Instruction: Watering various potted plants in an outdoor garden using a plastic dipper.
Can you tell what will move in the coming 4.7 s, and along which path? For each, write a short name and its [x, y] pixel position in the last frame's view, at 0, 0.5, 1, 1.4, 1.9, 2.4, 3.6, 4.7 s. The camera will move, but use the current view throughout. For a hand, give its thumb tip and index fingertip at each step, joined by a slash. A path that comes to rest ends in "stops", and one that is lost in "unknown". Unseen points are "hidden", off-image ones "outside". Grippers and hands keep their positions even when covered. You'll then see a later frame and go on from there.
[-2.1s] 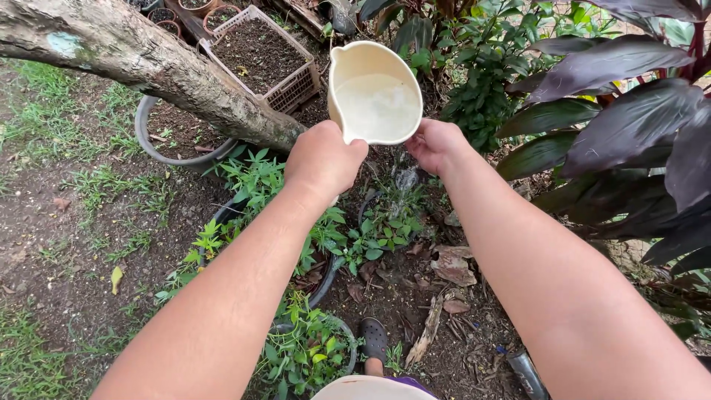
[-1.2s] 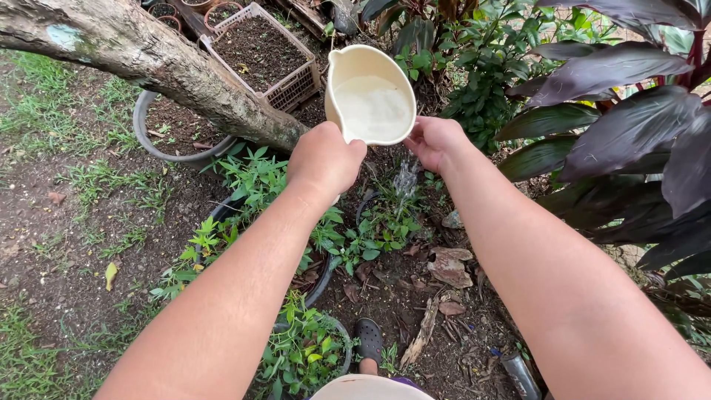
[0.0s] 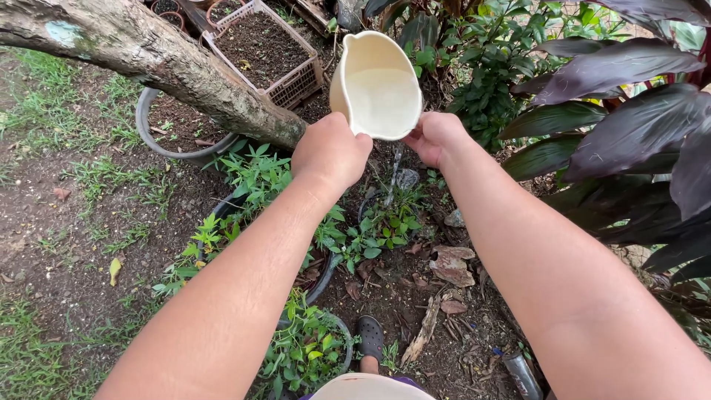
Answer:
cream plastic dipper: [378, 88] [327, 110] [192, 209] [69, 306] outside outside outside outside
left hand: [360, 138]/[342, 140] [307, 164]/[304, 178] [179, 277]/[180, 287] [66, 373]/[73, 385] outside outside outside outside
right hand: [414, 114]/[403, 111] [427, 113]/[420, 106] [383, 150]/[376, 135] [315, 210]/[322, 194] [145, 294]/[169, 267] [58, 306]/[72, 292] outside outside

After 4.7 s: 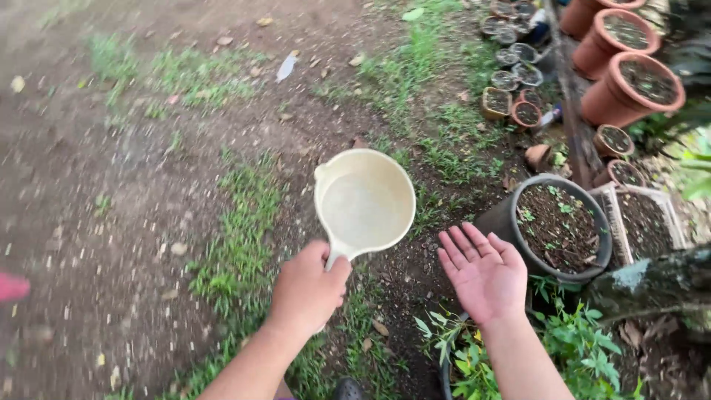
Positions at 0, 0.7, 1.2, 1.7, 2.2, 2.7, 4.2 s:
cream plastic dipper: [364, 203] [414, 99] [440, 18] outside outside outside [710, 65]
left hand: [344, 261]/[340, 272] [373, 137]/[369, 148] [404, 60]/[399, 71] [438, 9]/[432, 22] outside outside [671, 55]/[665, 59]
right hand: [495, 237]/[465, 223] [551, 181]/[521, 161] [580, 97]/[553, 89] [610, 41]/[583, 41] [604, 63]/[588, 62] [617, 64]/[612, 71] [654, 161]/[654, 160]

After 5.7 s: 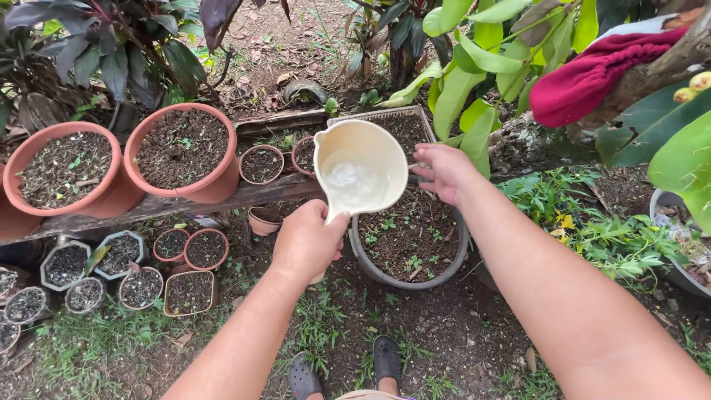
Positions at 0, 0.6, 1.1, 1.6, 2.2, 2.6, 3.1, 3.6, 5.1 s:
cream plastic dipper: [360, 169] [385, 157] [396, 153] [331, 166] [368, 168] [407, 163] [445, 163] [453, 166] [472, 140]
left hand: [347, 215]/[337, 228] [368, 201]/[352, 206] [382, 196]/[366, 200] [323, 213]/[314, 229] [351, 216]/[335, 217] [387, 209]/[370, 208] [424, 209]/[408, 209] [428, 208]/[409, 206] [447, 188]/[427, 180]
right hand: [418, 153]/[413, 147] [421, 165]/[402, 157] [431, 169]/[416, 160] [403, 151]/[386, 153] [407, 174]/[388, 168] [442, 177]/[426, 166] [463, 179]/[451, 170] [476, 179]/[460, 165] [478, 177]/[462, 165]

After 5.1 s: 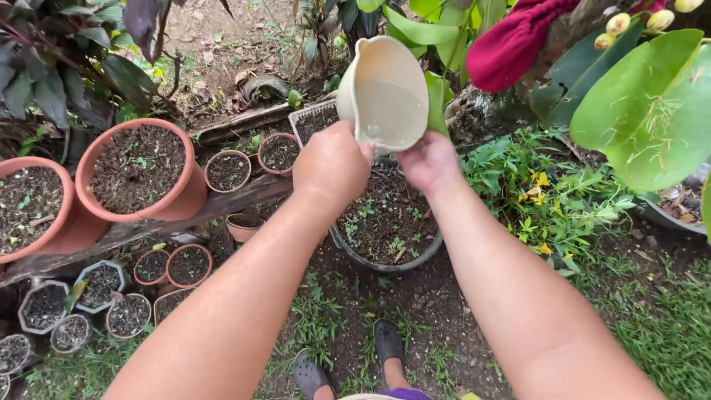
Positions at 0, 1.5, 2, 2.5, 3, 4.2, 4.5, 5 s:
cream plastic dipper: [384, 96] [393, 93] [381, 83] [351, 86] [394, 120] [464, 139] [455, 143] [449, 147]
left hand: [372, 150]/[353, 148] [377, 149]/[360, 147] [366, 138]/[347, 135] [340, 137]/[319, 133] [380, 166]/[364, 163] [450, 175]/[433, 174] [439, 178]/[425, 176] [428, 185]/[421, 182]
right hand: [415, 135]/[398, 128] [426, 144]/[410, 136] [414, 120]/[406, 108] [400, 110]/[383, 103] [438, 140]/[422, 129] [482, 163]/[467, 152] [475, 175]/[460, 169] [474, 171]/[461, 162]

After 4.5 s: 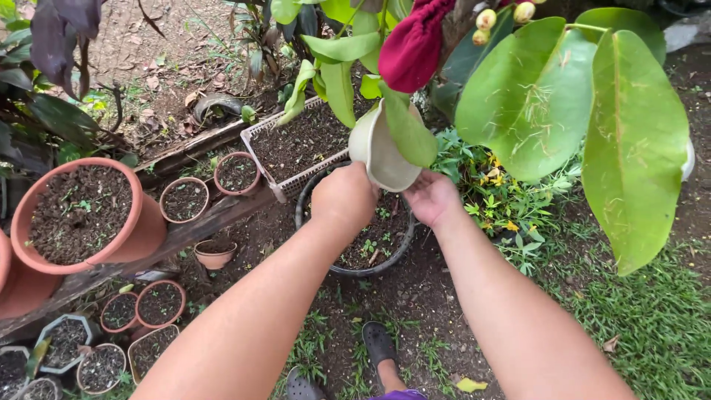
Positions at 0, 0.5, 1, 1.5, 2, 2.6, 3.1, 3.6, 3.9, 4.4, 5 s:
cream plastic dipper: [386, 150] [379, 155] [360, 151] [307, 232] [324, 190] [268, 171] [226, 242] [285, 268] [332, 291] [303, 230] [258, 158]
left hand: [373, 186]/[361, 185] [363, 195]/[356, 192] [349, 196]/[338, 196] [296, 286]/[285, 283] [315, 250]/[313, 243] [267, 222]/[269, 234] [229, 292]/[229, 298] [286, 334]/[285, 330] [254, 324]/[261, 324] [254, 261]/[261, 235] [256, 204]/[268, 187]
right hand: [425, 175]/[411, 170] [423, 171]/[409, 163] [402, 173]/[389, 167] [389, 217]/[373, 213] [382, 200]/[367, 190] [387, 167]/[373, 165] [361, 183]/[351, 184] [291, 298]/[284, 299] [342, 323]/[338, 335] [315, 285]/[314, 278] [269, 215]/[276, 207]

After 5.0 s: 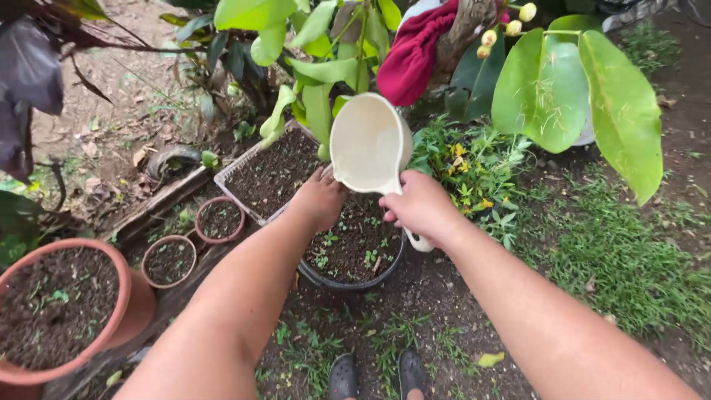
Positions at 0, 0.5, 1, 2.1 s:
left hand: [342, 196]/[348, 180] [339, 193]/[347, 174] [337, 194]/[350, 166] [348, 189]/[361, 155]
right hand: [386, 199]/[386, 192] [384, 189]/[388, 180] [392, 191]/[396, 181] [420, 204]/[419, 175]

